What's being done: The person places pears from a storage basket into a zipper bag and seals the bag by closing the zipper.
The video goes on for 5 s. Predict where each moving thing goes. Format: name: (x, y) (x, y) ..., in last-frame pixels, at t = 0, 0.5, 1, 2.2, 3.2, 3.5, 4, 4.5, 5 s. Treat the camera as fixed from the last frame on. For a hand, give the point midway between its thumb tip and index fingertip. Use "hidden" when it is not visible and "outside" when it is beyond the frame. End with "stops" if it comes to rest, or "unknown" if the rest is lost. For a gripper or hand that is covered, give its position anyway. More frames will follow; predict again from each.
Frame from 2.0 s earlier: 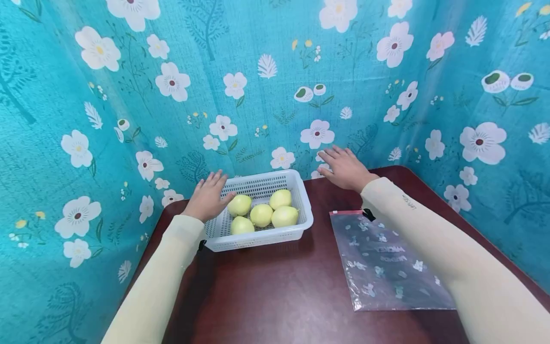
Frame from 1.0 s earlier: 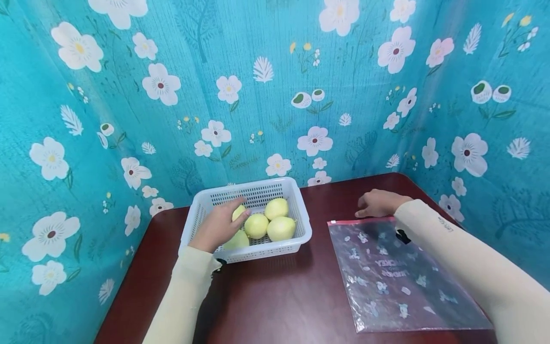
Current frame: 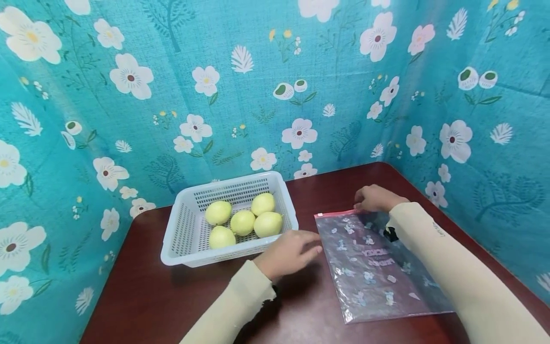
clear zipper bag with red seal: (382, 268) (385, 266) (386, 264) (400, 227) (364, 190) (346, 180) (337, 195) (344, 199) (342, 200)
left hand: (327, 244) (337, 244) (334, 234) (337, 221) (327, 183) (322, 172) (331, 181) (337, 177) (336, 175)
right hand: (361, 207) (400, 203) (402, 212) (418, 169) (388, 128) (370, 121) (354, 127) (350, 140) (348, 144)

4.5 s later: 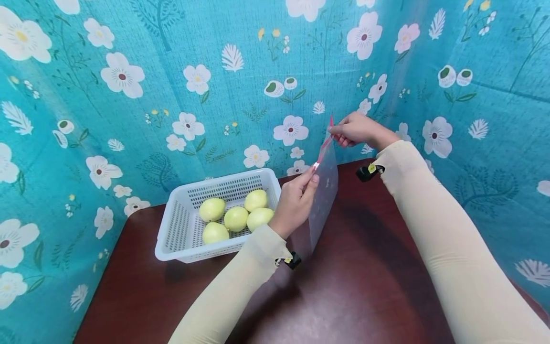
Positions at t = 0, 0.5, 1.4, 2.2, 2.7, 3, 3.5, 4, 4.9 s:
clear zipper bag with red seal: (324, 191) (323, 192) (322, 171) (316, 165) (317, 168) (313, 166) (313, 172) (306, 181) (301, 185)
left hand: (323, 172) (322, 170) (320, 138) (302, 153) (299, 174) (299, 188) (279, 168) (278, 162) (276, 163)
right hand: (337, 136) (336, 140) (327, 127) (317, 126) (320, 132) (323, 131) (346, 126) (339, 141) (333, 144)

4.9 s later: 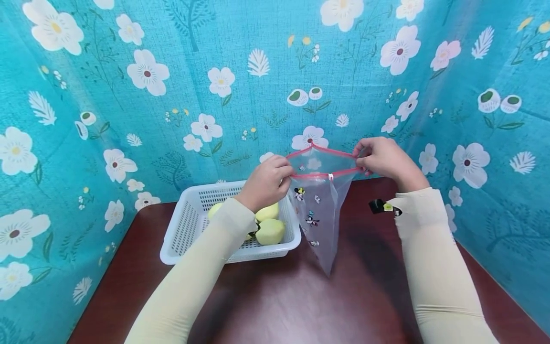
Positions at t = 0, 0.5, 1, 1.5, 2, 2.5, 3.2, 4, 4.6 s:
left hand: (296, 176) (297, 178) (302, 175) (295, 177) (295, 185) (292, 184) (266, 197) (284, 223) (287, 231)
right hand: (358, 160) (353, 154) (338, 168) (355, 169) (355, 169) (349, 168) (347, 170) (340, 173) (339, 173)

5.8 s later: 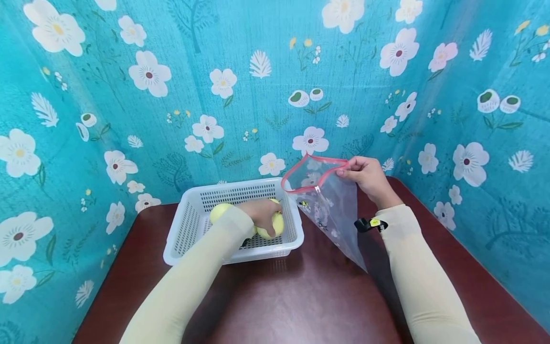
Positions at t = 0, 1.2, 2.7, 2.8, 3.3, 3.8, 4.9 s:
clear zipper bag with red seal: (328, 204) (328, 204) (331, 213) (332, 213) (330, 216) (330, 215) (326, 212)
yellow-green pear: (271, 225) (274, 192) (294, 191) (294, 192) (297, 201) (347, 241) (347, 241)
left hand: (282, 225) (282, 193) (303, 190) (303, 192) (298, 188) (278, 196) (280, 202)
right hand: (345, 172) (339, 173) (333, 180) stops

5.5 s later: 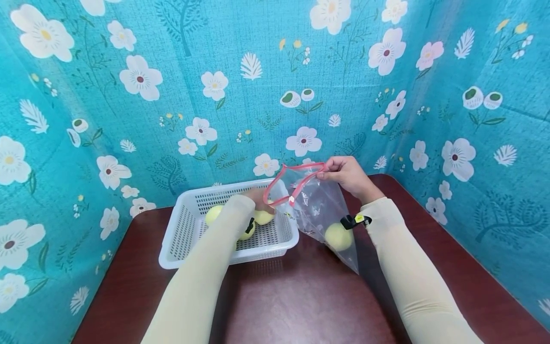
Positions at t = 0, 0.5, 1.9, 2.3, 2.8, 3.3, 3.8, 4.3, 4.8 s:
yellow-green pear: (263, 215) (262, 213) (253, 201) (251, 200) (251, 200) (252, 197) (250, 191) (251, 186) (261, 184)
left hand: (277, 204) (276, 210) (264, 200) (262, 199) (261, 200) (263, 196) (261, 192) (260, 186) (271, 184)

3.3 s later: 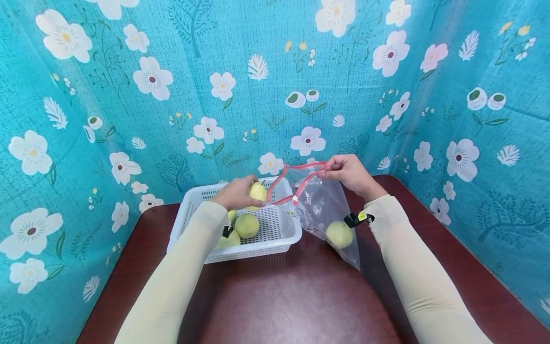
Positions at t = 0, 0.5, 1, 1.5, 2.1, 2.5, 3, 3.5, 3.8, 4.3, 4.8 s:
yellow-green pear: (257, 193) (255, 187) (256, 182) (266, 180) (275, 180) (281, 181) (286, 187) (291, 191) (294, 193) (298, 195) (303, 196)
left hand: (267, 194) (266, 189) (265, 183) (275, 182) (287, 181) (291, 182) (293, 188) (297, 191) (300, 193) (303, 191) (305, 190)

